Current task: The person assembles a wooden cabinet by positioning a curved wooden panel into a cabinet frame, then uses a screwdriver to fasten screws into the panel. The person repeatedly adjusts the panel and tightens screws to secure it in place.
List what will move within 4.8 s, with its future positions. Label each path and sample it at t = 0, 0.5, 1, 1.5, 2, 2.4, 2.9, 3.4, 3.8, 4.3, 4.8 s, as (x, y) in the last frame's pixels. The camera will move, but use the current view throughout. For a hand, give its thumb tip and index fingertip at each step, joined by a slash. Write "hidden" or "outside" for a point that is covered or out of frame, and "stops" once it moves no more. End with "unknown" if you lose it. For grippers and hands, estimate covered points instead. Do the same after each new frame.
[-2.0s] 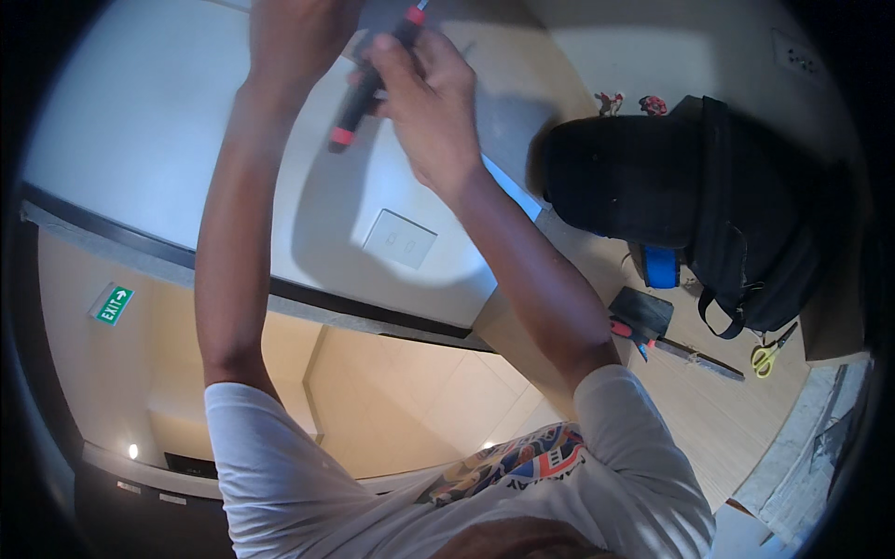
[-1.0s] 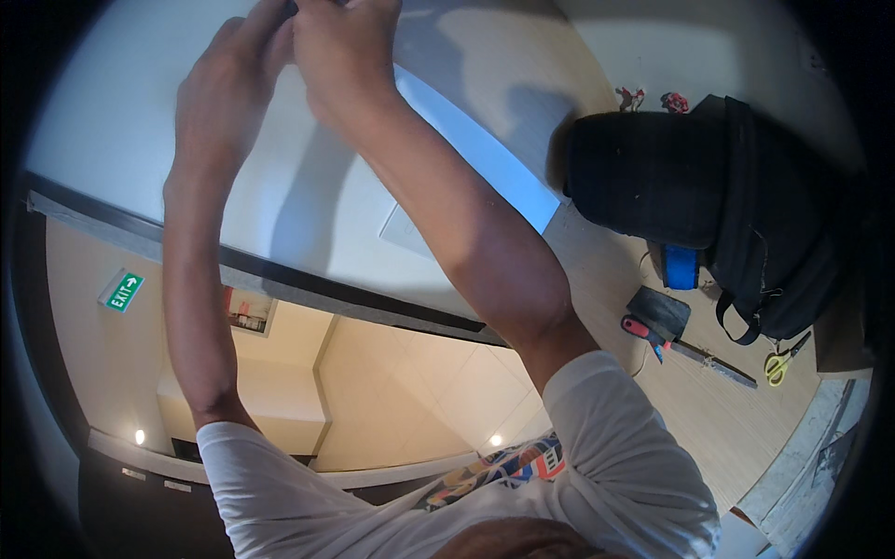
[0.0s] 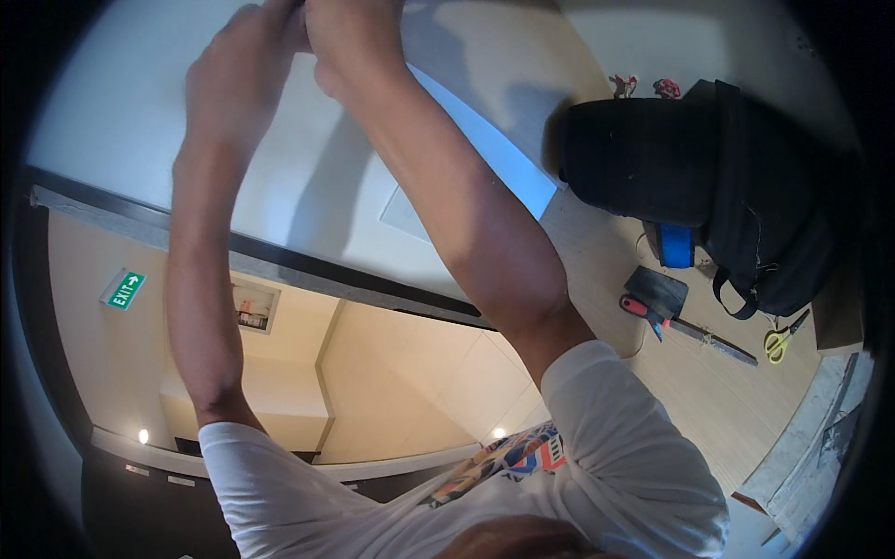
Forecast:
red and black utility knife: hidden hidden (301, 30) (294, 21) hidden hidden hidden (269, 57) (262, 56) (289, 36) (301, 15)
left hand: (303, 17)/outside (283, 34)/(280, 0) (303, 50)/(302, 13) (288, 40)/(288, 0) (291, 28)/outside (313, 13)/outside (291, 34)/outside (263, 89)/(249, 63) (259, 94)/(243, 75) (298, 63)/(278, 39) (305, 38)/(287, 14)
right hand: outside outside (307, 10)/(314, 23) outside/(302, 5) outside/(300, 0) outside outside (368, 7)/(354, 15) outside outside outside

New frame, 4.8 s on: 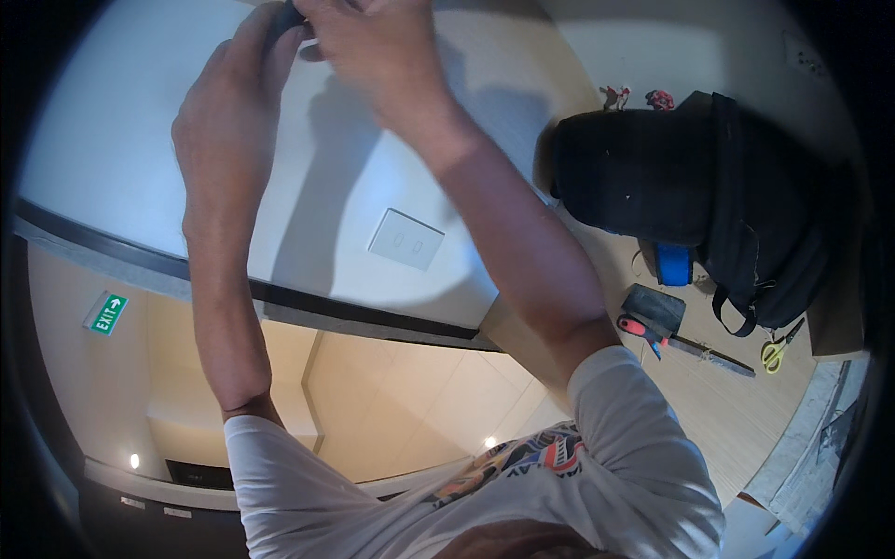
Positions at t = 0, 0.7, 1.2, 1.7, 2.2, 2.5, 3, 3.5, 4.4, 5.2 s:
red and black utility knife: (288, 17) (291, 25) (386, 72) (603, 166) outside (268, 5) outside hidden hidden outside
left hand: (292, 44)/(271, 16) (278, 58)/(274, 14) (335, 114)/(347, 71) (334, 25)/(382, 6) outside (478, 76)/(490, 56) (605, 227)/(602, 221) (608, 227)/(610, 222) (602, 236)/(607, 231) outside
right hand: outside outside outside/(412, 6) (570, 125)/(574, 125) outside (282, 20)/outside (311, 6)/outside outside outside outside

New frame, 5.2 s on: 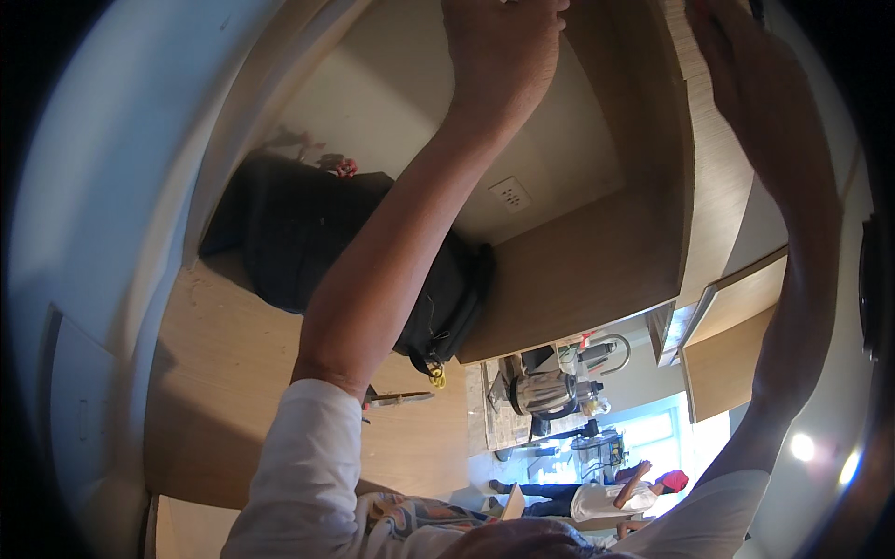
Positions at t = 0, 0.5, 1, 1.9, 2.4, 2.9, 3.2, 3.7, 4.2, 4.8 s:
red and black utility knife: (710, 21) (704, 24) (751, 171) (728, 72) (678, 11) (757, 191) (752, 203) (751, 215) (749, 206) (699, 83)
left hand: outside outside outside outside outside (638, 1)/(640, 5) (639, 7)/(640, 7) (641, 41)/(637, 35) (633, 56)/(632, 48) (622, 66)/(622, 64)
right hand: (710, 54)/(719, 50) (699, 44)/(709, 40) (682, 31)/(693, 27) (712, 50)/(707, 30) (702, 51)/(695, 28) (706, 57)/(695, 29) (707, 56)/(693, 25) (705, 67)/(693, 38) (690, 71)/(689, 48) (698, 91)/(702, 79)

